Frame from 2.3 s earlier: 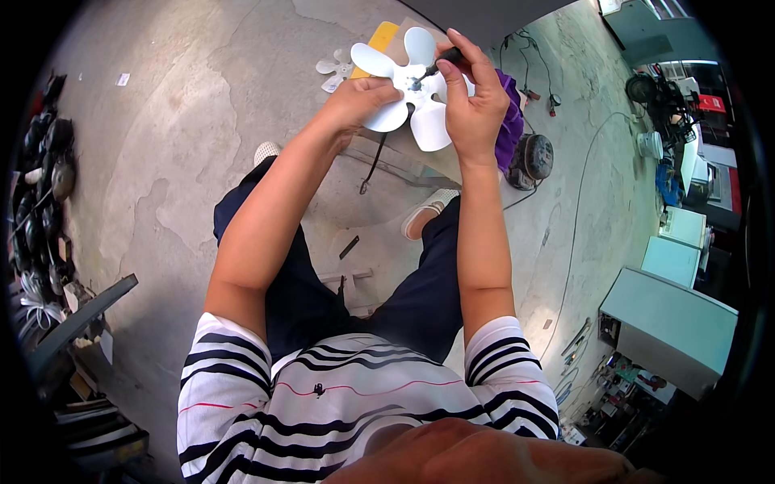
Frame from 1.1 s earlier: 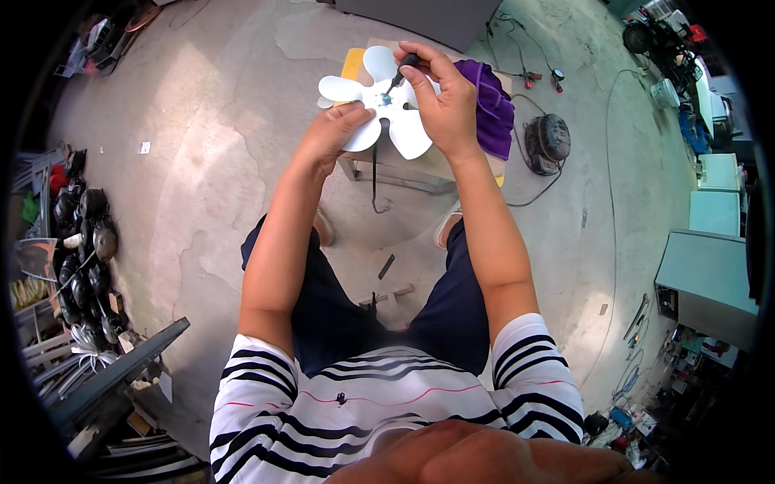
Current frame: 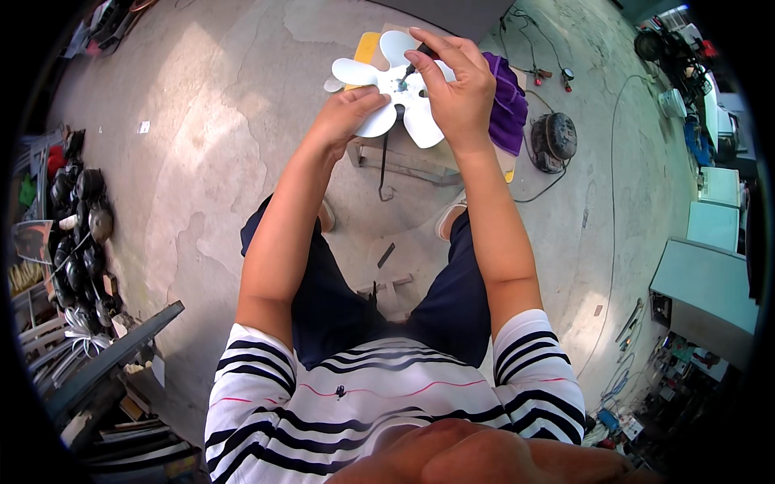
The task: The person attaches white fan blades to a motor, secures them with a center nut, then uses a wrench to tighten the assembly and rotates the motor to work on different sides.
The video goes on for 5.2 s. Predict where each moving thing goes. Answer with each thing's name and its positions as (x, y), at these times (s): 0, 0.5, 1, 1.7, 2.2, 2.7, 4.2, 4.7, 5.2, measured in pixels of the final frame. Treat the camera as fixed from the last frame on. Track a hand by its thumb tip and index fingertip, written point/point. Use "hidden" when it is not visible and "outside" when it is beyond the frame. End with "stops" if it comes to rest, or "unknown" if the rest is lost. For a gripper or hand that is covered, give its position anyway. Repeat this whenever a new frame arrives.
fan motor with white blades: (401, 86) (399, 87) (399, 85) (398, 83) (398, 83) (395, 84) (385, 49) (409, 84) (435, 58)
ratchet wrench with black grip: hidden hidden (469, 138) (469, 138) (460, 115) (505, 100) (478, 98) (471, 115) (466, 115)
left hand: (388, 95)/(390, 97) (388, 95)/(391, 96) (385, 95)/(386, 96) (347, 89)/(349, 86) (356, 106)/(344, 83) (384, 119)/(367, 63) (369, 64)/(395, 54) (402, 80)/(395, 76) (429, 97)/(393, 59)
right hand: (407, 58)/(415, 36) (413, 55)/(409, 35) (436, 53)/(439, 44) (484, 108)/(494, 110) (449, 117)/(459, 101) (495, 96)/(504, 78) (472, 78)/(465, 63) (437, 93)/(444, 87) (477, 74)/(460, 77)

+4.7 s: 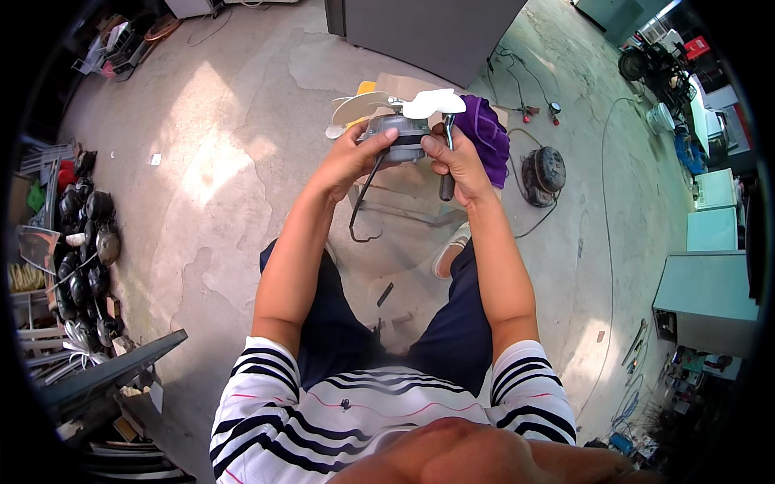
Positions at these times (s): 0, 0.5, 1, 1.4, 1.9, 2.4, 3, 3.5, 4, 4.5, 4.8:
fan motor with white blades: (397, 131) (419, 106) (378, 111) (364, 122) (378, 164) (394, 165) (385, 171) (391, 174) stops
ratchet wrench with black grip: (448, 155) (444, 155) (463, 160) (488, 261) (437, 263) (442, 247) (439, 249) (428, 249) (434, 244) (429, 248) (425, 259)
left hand: (391, 127)/(387, 124) (415, 142)/(385, 108) (381, 126)/(367, 100) (344, 129)/(357, 96) (385, 184)/(377, 140) (407, 203)/(388, 134) (396, 193)/(384, 137) (392, 169)/(392, 144) (404, 170)/(392, 136) (408, 183)/(393, 133) (403, 196)/(392, 133)
right hand: (422, 138)/(430, 131) (457, 118)/(443, 121) (450, 150)/(450, 132) (501, 246)/(491, 225) (460, 276)/(471, 233) (456, 252)/(468, 214) (456, 255)/(458, 219) (449, 249)/(452, 211) (454, 248)/(456, 208) (446, 248)/(457, 207) (438, 250)/(448, 209)

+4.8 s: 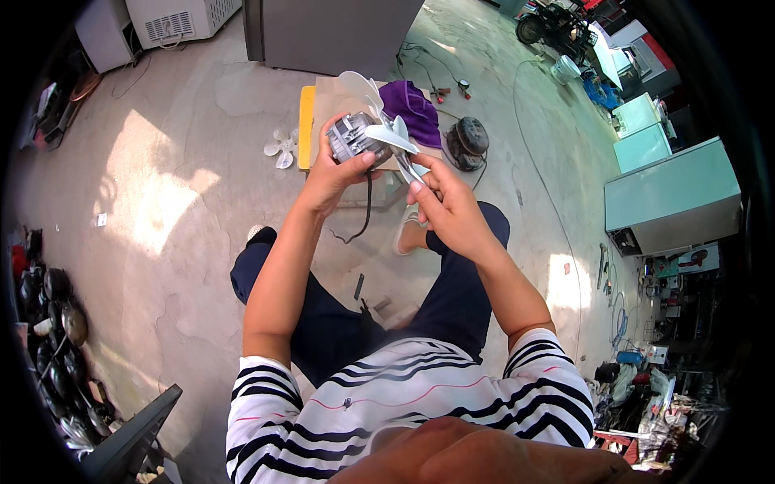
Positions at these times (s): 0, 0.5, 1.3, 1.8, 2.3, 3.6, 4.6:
fan motor with white blades: (360, 137) (357, 137) (358, 134) (354, 137) (357, 138) (358, 149) (347, 150)
ratchet wrench with black grip: (415, 178) (416, 177) (417, 173) (415, 170) (412, 171) (393, 172) (388, 175)
left hand: (374, 154)/(347, 116) (373, 155)/(343, 116) (375, 147)/(344, 115) (368, 140)/(340, 118) (380, 151)/(340, 116) (332, 118)/(357, 128) (323, 117)/(347, 130)
right hand: (414, 187)/(410, 158) (415, 185)/(409, 158) (414, 177)/(416, 153) (411, 178)/(405, 152) (412, 180)/(400, 162) (400, 183)/(387, 154) (392, 184)/(381, 155)

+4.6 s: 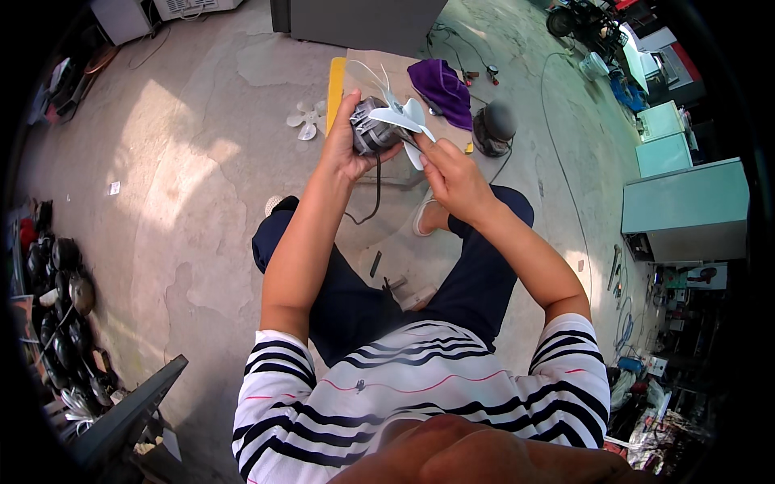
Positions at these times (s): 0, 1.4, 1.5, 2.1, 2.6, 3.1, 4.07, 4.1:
fan motor with white blades: (378, 123) (372, 117) (373, 116) (390, 111) stops
ratchet wrench with black grip: (420, 151) (422, 149) (426, 145) (444, 137) stops
left hand: (354, 88)/(378, 103) (340, 81)/(369, 90) (345, 81)/(371, 92) (385, 123)/(371, 89) (384, 118)/(367, 91) (384, 114)/(371, 91) stops
right hand: (423, 161)/(414, 131) (422, 155)/(416, 126) (429, 151)/(421, 122) (443, 141)/(435, 118) stops

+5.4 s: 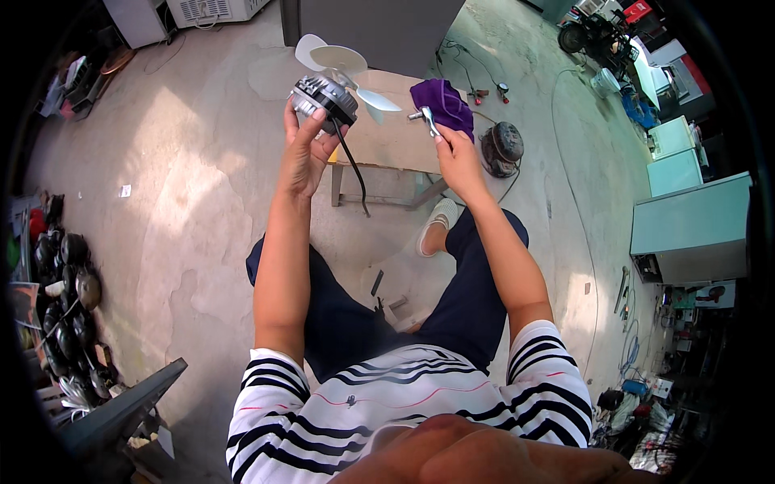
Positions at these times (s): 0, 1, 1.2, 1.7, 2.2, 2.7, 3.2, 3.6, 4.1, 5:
fan motor with white blades: (327, 99) (360, 100) (364, 103) stops
ratchet wrench with black grip: (438, 138) (411, 126) stops
left hand: (324, 112)/(302, 90) (371, 121)/(332, 96) (368, 116)/(337, 94) (367, 121)/(337, 95) (363, 116)/(335, 96) (364, 118)/(338, 97) (361, 116)/(337, 95) (366, 118)/(337, 97) stops
right hand: (438, 137)/(437, 122) (386, 128)/(390, 104) (384, 130)/(389, 107) (378, 134)/(391, 108) stops

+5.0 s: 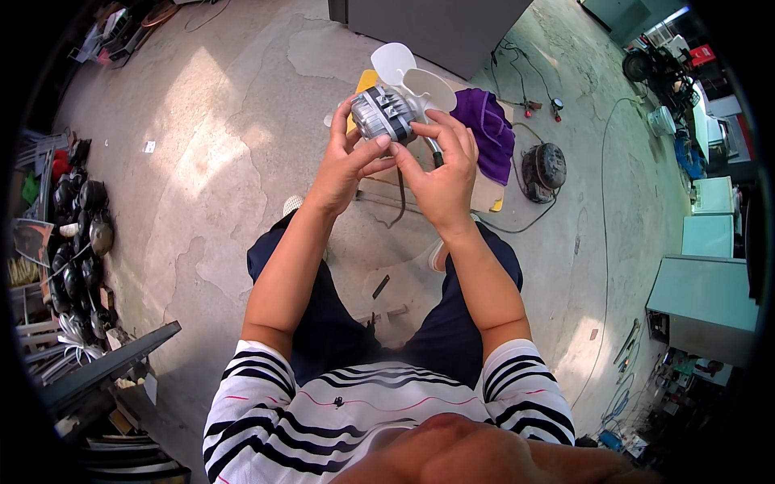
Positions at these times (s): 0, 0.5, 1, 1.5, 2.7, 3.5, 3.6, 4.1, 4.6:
fan motor with white blades: (386, 114) (385, 116) (386, 116) (385, 117) (389, 126) (398, 128) stops
left hand: (384, 136)/(356, 100) (379, 131)/(356, 100) (382, 134)/(355, 102) (380, 130)/(354, 101) (360, 114)/(377, 114) (404, 144)/(366, 114) (408, 147)/(366, 115) (405, 146)/(372, 115) (410, 153)/(373, 120)
right hand: (395, 150)/(415, 129) (393, 152)/(414, 130) (396, 150)/(414, 129) (394, 152)/(413, 130) (427, 144)/(423, 127) (432, 132)/(433, 140) (430, 133)/(436, 145) stops

